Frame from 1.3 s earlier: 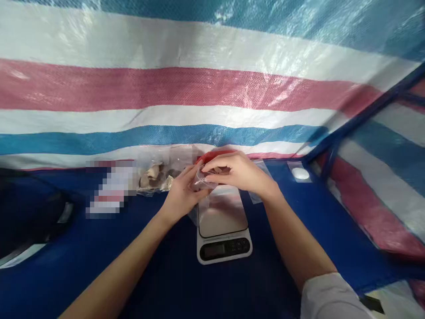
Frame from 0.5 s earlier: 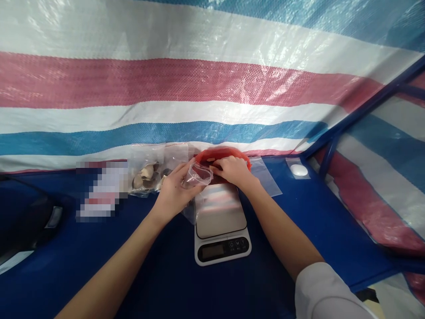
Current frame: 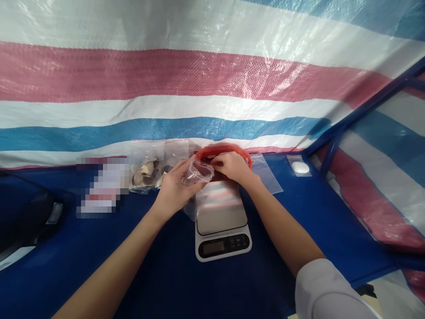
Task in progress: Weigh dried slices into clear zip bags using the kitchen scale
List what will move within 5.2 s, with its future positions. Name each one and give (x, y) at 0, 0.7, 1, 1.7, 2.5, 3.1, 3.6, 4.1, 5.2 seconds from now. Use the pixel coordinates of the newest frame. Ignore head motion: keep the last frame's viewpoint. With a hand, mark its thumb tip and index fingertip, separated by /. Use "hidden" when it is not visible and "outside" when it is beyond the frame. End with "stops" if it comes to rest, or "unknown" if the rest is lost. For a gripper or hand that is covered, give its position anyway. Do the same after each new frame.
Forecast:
clear zip bag of dried slices: (195, 186) (197, 188) (197, 189) (192, 184) (189, 182) (195, 186) (196, 189) (199, 187) (224, 194)
dried slice: hidden hidden hidden hidden hidden (214, 158) (198, 175) hidden hidden
left hand: (208, 180)/(202, 157) (211, 184)/(206, 159) (212, 184)/(210, 164) (203, 177)/(198, 155) (200, 175)/(193, 155) (206, 181)/(200, 158) (209, 186)/(209, 166) (215, 187)/(213, 166) (215, 211)/(214, 188)
right hand: (211, 164)/(209, 166) (207, 169)/(202, 174) (207, 172)/(199, 181) (221, 160)/(211, 159) (213, 159)/(208, 158) (216, 162)/(209, 162) (207, 177)/(199, 185) (202, 181)/(203, 184) (250, 198)/(246, 195)

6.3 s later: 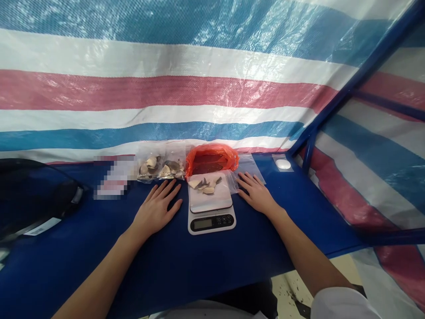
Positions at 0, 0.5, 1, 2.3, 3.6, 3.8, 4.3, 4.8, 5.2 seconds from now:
left hand: (181, 201)/(182, 185) (181, 200)/(180, 185) (181, 200)/(180, 185) (199, 195)/(203, 183) (204, 163)/(202, 166) (205, 166)/(200, 170) (205, 164)/(205, 169) (200, 168)/(198, 170) (196, 169)/(195, 171)
right hand: (238, 190)/(234, 179) (238, 190)/(234, 178) (238, 190)/(234, 179) (229, 185)/(230, 178) (225, 161)/(223, 154) (222, 162)/(219, 160) (220, 165)/(219, 165) (222, 167)/(220, 168) (220, 167)/(220, 169)

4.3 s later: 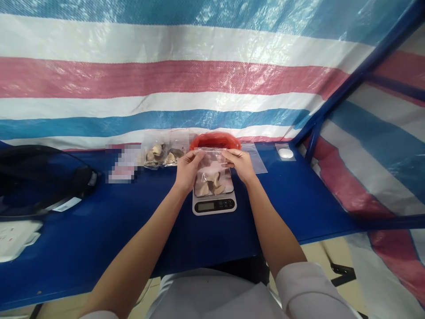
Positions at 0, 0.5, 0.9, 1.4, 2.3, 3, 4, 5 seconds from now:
clear zip bag of dried slices: (212, 174) (212, 177) (211, 178) (211, 177) (212, 179) (213, 181) (213, 184) (213, 186)
left hand: (207, 151)/(207, 156) (202, 155)/(200, 157) (198, 156)/(197, 158) (198, 157)/(198, 160) (202, 160)/(200, 162) (204, 161)/(203, 162) (207, 162)/(206, 165) (209, 164)/(207, 165)
right hand: (221, 152)/(220, 153) (223, 155)/(222, 156) (222, 155)/(222, 157) (222, 155)/(223, 156) (217, 156)/(218, 158) (215, 158)/(216, 160) (215, 160)/(212, 164) (215, 163)/(214, 164)

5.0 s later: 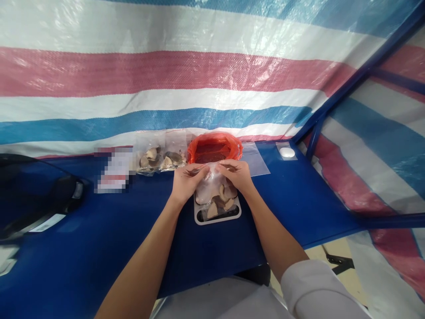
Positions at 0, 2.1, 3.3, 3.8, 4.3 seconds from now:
clear zip bag of dried slices: (216, 192) (207, 178) (147, 148) (151, 148) (148, 148)
left hand: (211, 169)/(209, 168) (192, 155)/(196, 161) (146, 153)/(148, 145) (152, 152)/(154, 144) (159, 160)/(161, 150)

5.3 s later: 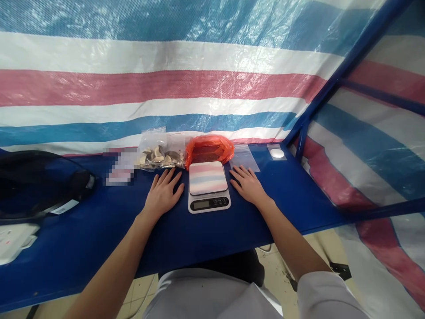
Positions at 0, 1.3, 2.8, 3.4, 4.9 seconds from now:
clear zip bag of dried slices: (152, 149) (152, 149) (153, 151) (154, 148) (196, 170)
left hand: (181, 184)/(181, 172) (182, 184)/(181, 172) (162, 160)/(167, 150) (158, 155)/(163, 149) (183, 170)/(178, 160)
right hand: (232, 180)/(229, 171) (232, 180)/(229, 171) (229, 174)/(224, 169) (230, 172)/(224, 168) (210, 163)/(213, 161)

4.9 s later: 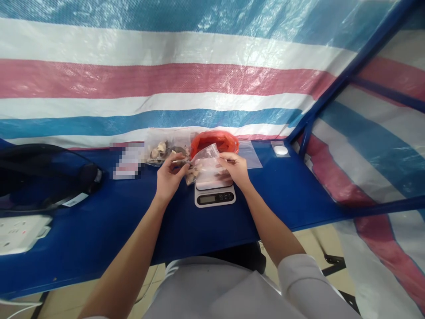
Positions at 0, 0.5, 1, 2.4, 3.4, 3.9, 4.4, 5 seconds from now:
left hand: (190, 165)/(184, 155) (207, 159)/(208, 163) (210, 153)/(207, 160) (211, 157)/(207, 161) (204, 156)/(201, 159) (201, 156)/(202, 151) (206, 163)/(205, 150) (207, 161)/(207, 150)
right hand: (217, 158)/(219, 157) (211, 159)/(210, 156) (211, 162)/(209, 160) (211, 159)/(211, 162) (210, 157)/(210, 158) (213, 157)/(213, 158) (214, 151)/(213, 152) (205, 153)/(203, 159)

